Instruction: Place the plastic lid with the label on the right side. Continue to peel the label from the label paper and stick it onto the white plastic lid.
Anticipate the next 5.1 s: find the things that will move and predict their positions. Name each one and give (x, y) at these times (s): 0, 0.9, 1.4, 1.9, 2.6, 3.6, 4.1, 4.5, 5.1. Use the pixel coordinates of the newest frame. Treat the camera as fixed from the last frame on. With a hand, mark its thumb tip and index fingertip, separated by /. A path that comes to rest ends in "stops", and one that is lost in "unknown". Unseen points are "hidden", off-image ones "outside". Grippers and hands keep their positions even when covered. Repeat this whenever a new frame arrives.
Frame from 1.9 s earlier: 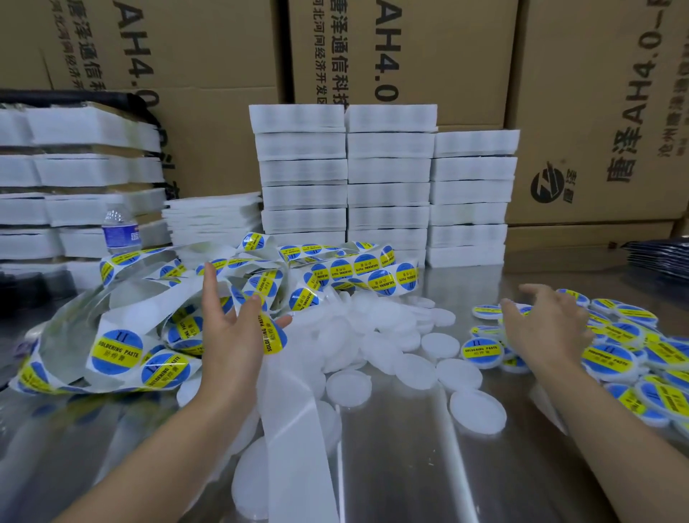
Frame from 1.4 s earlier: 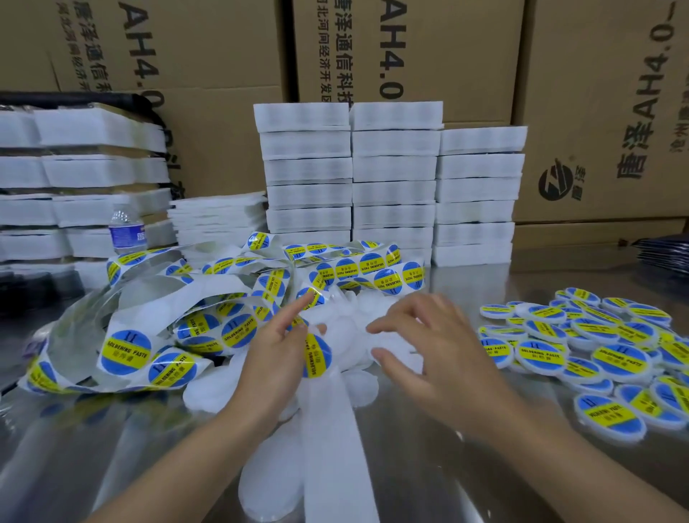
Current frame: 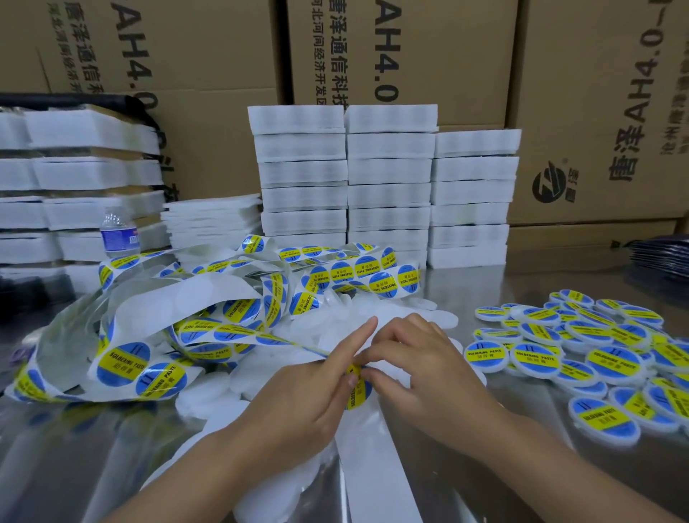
long strip of label paper: (350, 394) (196, 299) (173, 299) (260, 326) (315, 361) (315, 356) (319, 353) (319, 353) (316, 342)
white plastic lid: (418, 376) (418, 376) (418, 376) (417, 372) (379, 343) (356, 328) stops
round blue and yellow label: (356, 388) (344, 404) (393, 317) (403, 288) (417, 247) (394, 283) (368, 326) (363, 330) (358, 326)
left hand: (361, 375)/(382, 321) (190, 309)/(128, 292) (169, 309)/(120, 283) (281, 333)/(281, 312) (337, 357)/(348, 355) (348, 338)/(353, 355) (350, 337)/(358, 349) (349, 336)/(357, 346) (342, 332)/(355, 339)
right hand: (366, 364)/(356, 364) (364, 404)/(370, 403) (428, 278)/(418, 324) (394, 386)/(409, 302) (357, 371)/(394, 274) (438, 277)/(410, 299) (423, 290)/(388, 330) (417, 293)/(384, 340) (434, 282)/(402, 313)

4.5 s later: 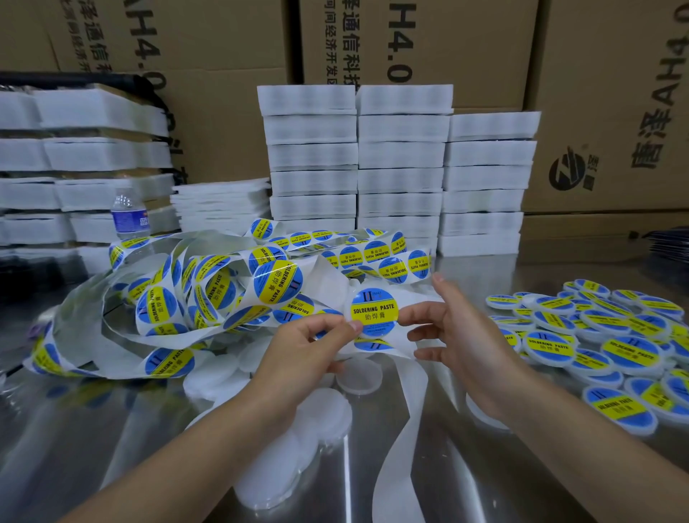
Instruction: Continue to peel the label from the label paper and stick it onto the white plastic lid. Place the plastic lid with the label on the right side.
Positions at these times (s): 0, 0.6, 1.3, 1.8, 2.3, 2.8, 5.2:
long strip of label paper: (328, 334) (325, 323) (331, 318) (346, 321) (338, 322) (335, 290) (274, 303)
white plastic lid: (371, 311) (369, 308) (400, 327) (441, 284) (488, 300) hidden (466, 301)
round blue and yellow label: (374, 312) (369, 308) (401, 327) (441, 284) hidden hidden hidden
left hand: (359, 317)/(367, 328) (352, 313)/(366, 321) (373, 335)/(402, 342) (369, 322)/(398, 329) (354, 337)/(385, 320) (295, 278)/(307, 249) (241, 302)/(233, 279)
right hand: (429, 276)/(394, 323) (448, 265)/(414, 296) (376, 341)/(385, 324) (459, 261)/(446, 293) (515, 299)/(500, 292) (410, 309)/(395, 317) (343, 324)/(357, 330)

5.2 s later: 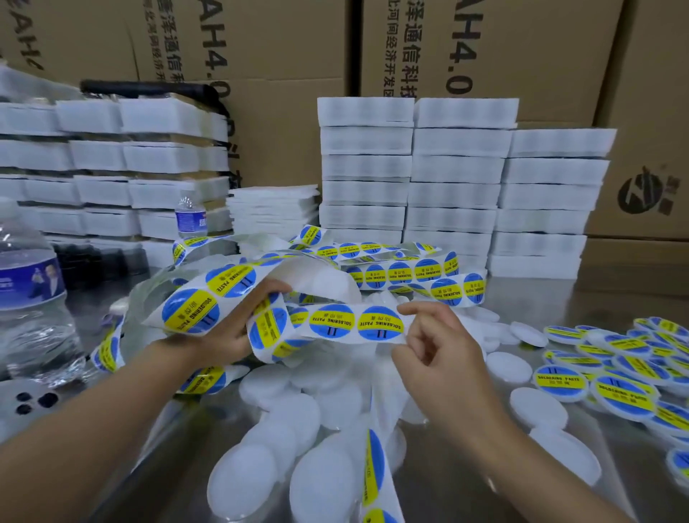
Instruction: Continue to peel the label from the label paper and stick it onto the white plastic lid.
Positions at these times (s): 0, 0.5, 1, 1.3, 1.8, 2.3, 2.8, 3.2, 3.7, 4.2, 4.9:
long strip of label paper: (334, 321) (354, 318) (358, 240) (360, 240) (365, 292) (373, 319) (328, 336) (326, 340) (325, 346) (337, 341) (384, 338)
round blue and yellow label: hidden hidden hidden hidden hidden (428, 430) (391, 417) (386, 420) (384, 434) (393, 422) (536, 321)
round blue and yellow label: hidden hidden hidden hidden hidden (403, 367) (351, 364) (347, 367) (344, 377) (358, 368) (424, 447)
left hand: (300, 317)/(291, 291) (291, 404)/(331, 308) (255, 269)/(261, 252) (184, 237)/(185, 236) (436, 319)/(400, 324) (345, 288)/(358, 290) (283, 292)/(282, 292) (279, 294)/(276, 297) (274, 286)/(252, 265) (314, 301)/(327, 289) (401, 349)/(383, 285)
right hand: (403, 351)/(422, 361) (408, 346)/(380, 321) (505, 256)/(501, 251) (452, 290)/(442, 262) (417, 272)/(440, 304) (419, 377)/(397, 335) (421, 436)/(386, 372) (397, 429)/(377, 390) (389, 425)/(378, 401) (394, 406)/(395, 400) (502, 382)/(515, 316)

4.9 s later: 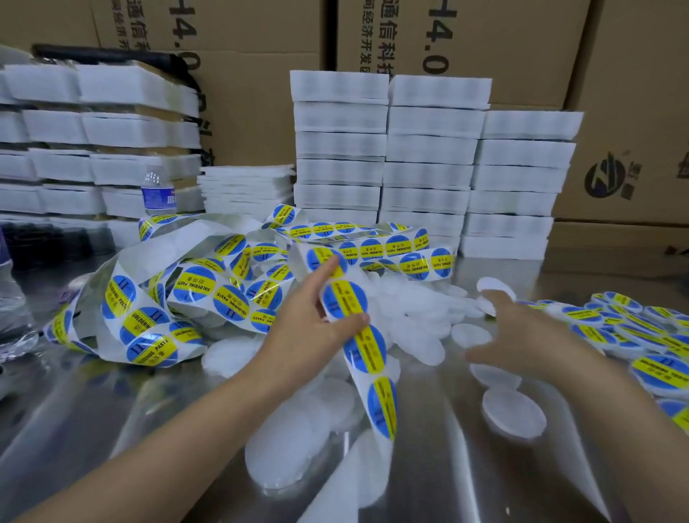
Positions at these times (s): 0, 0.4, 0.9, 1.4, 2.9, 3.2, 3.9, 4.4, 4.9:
long strip of label paper: (347, 304) (376, 339) (357, 329) (354, 328) (359, 327) (362, 326) (367, 329) (364, 329) (358, 321)
white plastic lid: (495, 373) (456, 352) (412, 330) (395, 324) (402, 323) (402, 323) (408, 330) (407, 331) (406, 318)
round blue and yellow label: (495, 289) (497, 302) (427, 250) (402, 242) (400, 324) (400, 321) (406, 330) (405, 331) (403, 319)
round blue and yellow label: (382, 407) (384, 451) (372, 434) (359, 435) (359, 443) (352, 452) (350, 459) (351, 456) (364, 433)
left hand: (363, 315)/(346, 253) (383, 349)/(407, 346) (383, 328)/(394, 343) (377, 335)/(388, 345) (390, 332)/(395, 345) (408, 343)/(403, 345) (400, 348)/(408, 357) (399, 344)/(407, 353) (385, 328)/(394, 330)
right hand: (462, 348)/(477, 286) (468, 355)/(481, 308) (392, 346)/(408, 252) (375, 325)/(385, 256) (433, 271)/(418, 293) (383, 310)/(399, 343) (388, 304)/(438, 350) (412, 294)/(427, 349) (375, 338)/(388, 271)

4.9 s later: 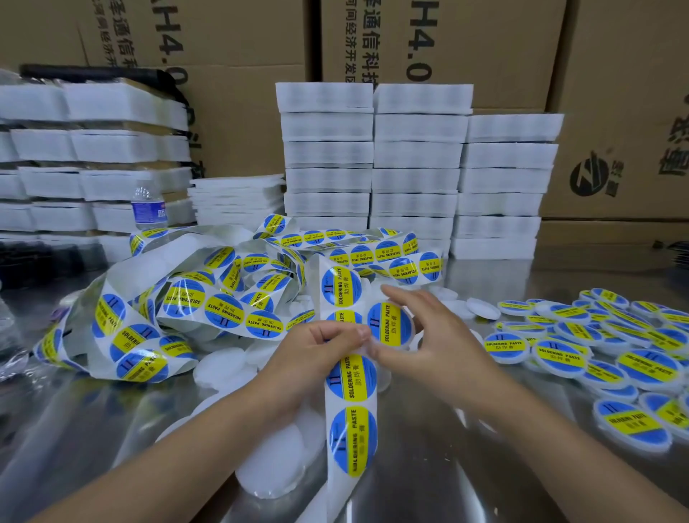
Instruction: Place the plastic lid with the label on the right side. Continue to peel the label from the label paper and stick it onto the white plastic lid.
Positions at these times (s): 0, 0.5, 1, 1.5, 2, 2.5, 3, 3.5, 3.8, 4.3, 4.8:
long strip of label paper: (344, 329) (343, 326) (333, 317) (350, 324) (357, 321) (359, 327) (361, 331) (311, 309) (296, 313) (309, 305) (326, 304)
white plastic lid: (390, 325) (551, 296) hidden hidden hidden hidden hidden hidden hidden hidden hidden
white plastic lid: (500, 415) (500, 415) (502, 413) (442, 387) stops
round blue and yellow label: (390, 325) (551, 295) hidden hidden hidden hidden hidden hidden hidden hidden hidden
round blue and yellow label: (353, 440) (369, 371) (350, 342) (359, 342) (365, 342) (370, 346) (372, 353) (382, 350) (444, 279) (451, 281) (488, 268)
left hand: (371, 334)/(381, 336) (356, 333)/(341, 284) (370, 339)/(338, 290) (368, 348)/(367, 314) (379, 348)/(380, 350) (380, 353)/(379, 363) (383, 364)/(379, 365) (344, 309)/(299, 280) (327, 316)/(281, 281) (325, 319)/(303, 266) (336, 328)/(359, 296)
right hand: (363, 344)/(374, 278) (532, 307)/(568, 277) (475, 353)/(502, 386) (407, 357)/(390, 356) (380, 330)/(362, 306) (378, 334)/(366, 324) (380, 339)/(376, 339) (391, 348)/(404, 347) (442, 318)/(440, 286) (465, 334)/(449, 287) (445, 329)/(478, 277)

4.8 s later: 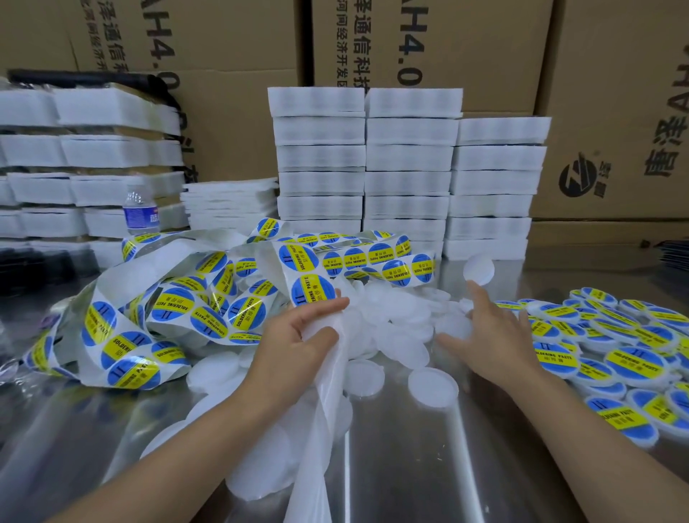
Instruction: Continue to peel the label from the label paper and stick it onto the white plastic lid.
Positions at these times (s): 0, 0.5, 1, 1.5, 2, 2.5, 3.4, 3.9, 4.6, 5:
long strip of label paper: (319, 307) (331, 323) (326, 322) (327, 322) (327, 323) (330, 320) (340, 329) stops
white plastic lid: (453, 329) (376, 321) (361, 317) (365, 318) (364, 319) (366, 322) (381, 335) (382, 340) (380, 339) (476, 294)
round blue and yellow label: (479, 270) (405, 240) (377, 267) (369, 319) (365, 320) (366, 322) (383, 333) (383, 340) (380, 339) (476, 294)
left hand: (329, 331)/(351, 299) (359, 326)/(367, 339) (356, 331)/(362, 335) (357, 333)/(363, 335) (359, 334)/(364, 337) (355, 330)/(365, 333) (377, 359)/(379, 372) (379, 361)/(381, 369) (372, 350)/(372, 359) (355, 359)/(378, 332)
right hand: (437, 330)/(469, 278) (353, 340)/(388, 255) (397, 283)/(388, 289) (403, 293)/(387, 325) (400, 296)/(380, 321) (426, 291)/(398, 312) (354, 324)/(385, 343) (377, 302)/(398, 346) (352, 361)/(351, 296) (456, 303)/(478, 255)

